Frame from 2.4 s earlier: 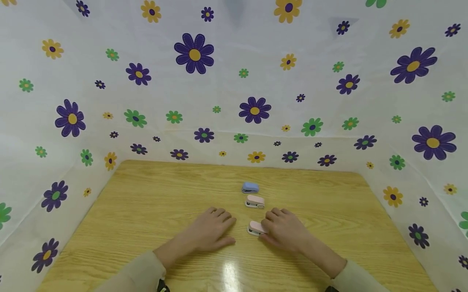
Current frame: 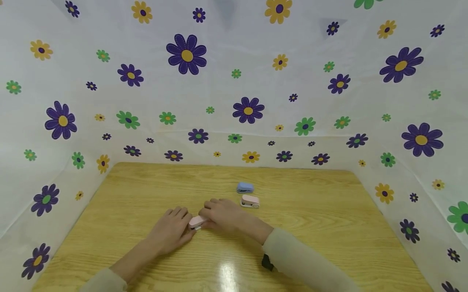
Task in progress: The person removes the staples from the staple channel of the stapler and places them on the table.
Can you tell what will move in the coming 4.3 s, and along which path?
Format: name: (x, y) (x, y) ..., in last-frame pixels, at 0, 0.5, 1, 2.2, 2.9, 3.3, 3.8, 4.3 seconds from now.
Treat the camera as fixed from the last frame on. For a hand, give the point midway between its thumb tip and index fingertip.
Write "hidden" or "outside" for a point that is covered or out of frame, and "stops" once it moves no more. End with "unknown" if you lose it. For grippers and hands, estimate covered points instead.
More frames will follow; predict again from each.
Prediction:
right hand: (204, 219) (200, 221) (199, 219) (201, 217) (204, 214) (209, 206) (208, 204) (215, 200)

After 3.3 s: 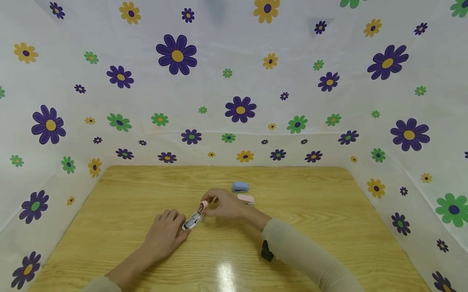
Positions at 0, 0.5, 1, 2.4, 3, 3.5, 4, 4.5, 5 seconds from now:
strip of silver staples: hidden hidden hidden hidden hidden (187, 222) (196, 228) (187, 252) (187, 251)
right hand: (203, 207) (202, 205) (210, 201) (193, 217) (191, 219) (191, 219) (200, 224) (191, 246) (203, 235)

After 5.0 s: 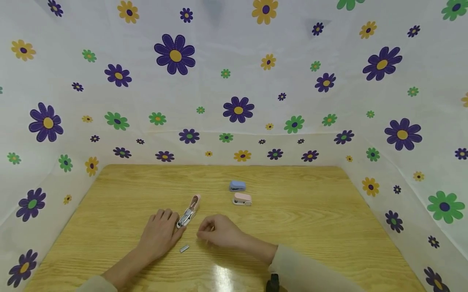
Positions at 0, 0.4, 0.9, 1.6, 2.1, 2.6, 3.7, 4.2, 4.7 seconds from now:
pink mini stapler: (242, 199) (242, 199) (242, 199) (242, 199) (241, 199) (240, 207) (230, 220) stops
left hand: (184, 223) (185, 223) (186, 224) (186, 224) (184, 223) (185, 221) (222, 226) (224, 223) (225, 222)
right hand: (200, 233) (227, 218) (248, 206) (246, 198) (245, 199) (244, 205) (235, 217) (233, 219) (230, 221)

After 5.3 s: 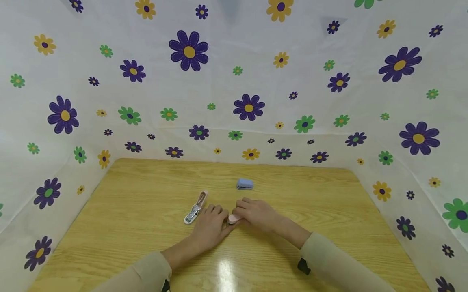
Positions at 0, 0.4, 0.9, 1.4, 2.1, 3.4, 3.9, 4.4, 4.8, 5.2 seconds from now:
pink mini stapler: (235, 219) (235, 219) (235, 219) (236, 219) (239, 216) (228, 212) stops
left hand: (231, 222) (231, 223) (231, 223) (231, 223) (231, 222) (222, 220) stops
right hand: (236, 218) (237, 216) (240, 214) (243, 210) (250, 209) (235, 200) (242, 199) (246, 207) (236, 210) (228, 215)

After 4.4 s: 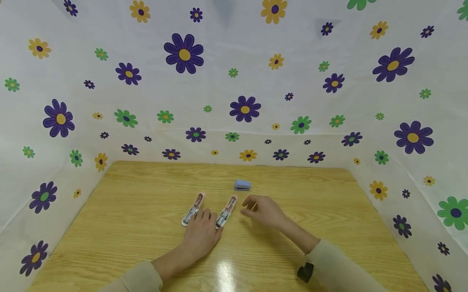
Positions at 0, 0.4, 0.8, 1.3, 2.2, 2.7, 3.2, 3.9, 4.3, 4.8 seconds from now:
strip of silver staples: hidden hidden hidden hidden (222, 220) (233, 224) (227, 244) stops
right hand: (243, 208) (233, 212) (225, 216) (223, 218) (225, 216) (236, 219) (231, 238) (234, 227) (242, 210) (244, 190)

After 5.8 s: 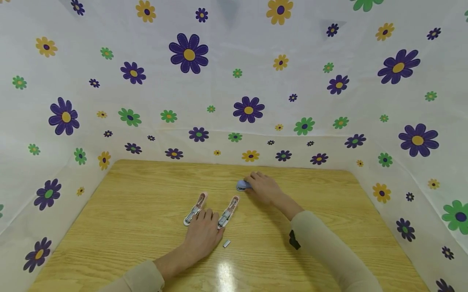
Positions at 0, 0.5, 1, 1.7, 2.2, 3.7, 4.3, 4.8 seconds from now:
blue mini stapler: (244, 186) (251, 190) (261, 199) (268, 213) (266, 221) stops
left hand: (221, 223) (221, 223) (221, 224) (242, 226) (255, 228) stops
right hand: (246, 185) (254, 189) (265, 197) (271, 210) (269, 216) (260, 223) (262, 219) (267, 216)

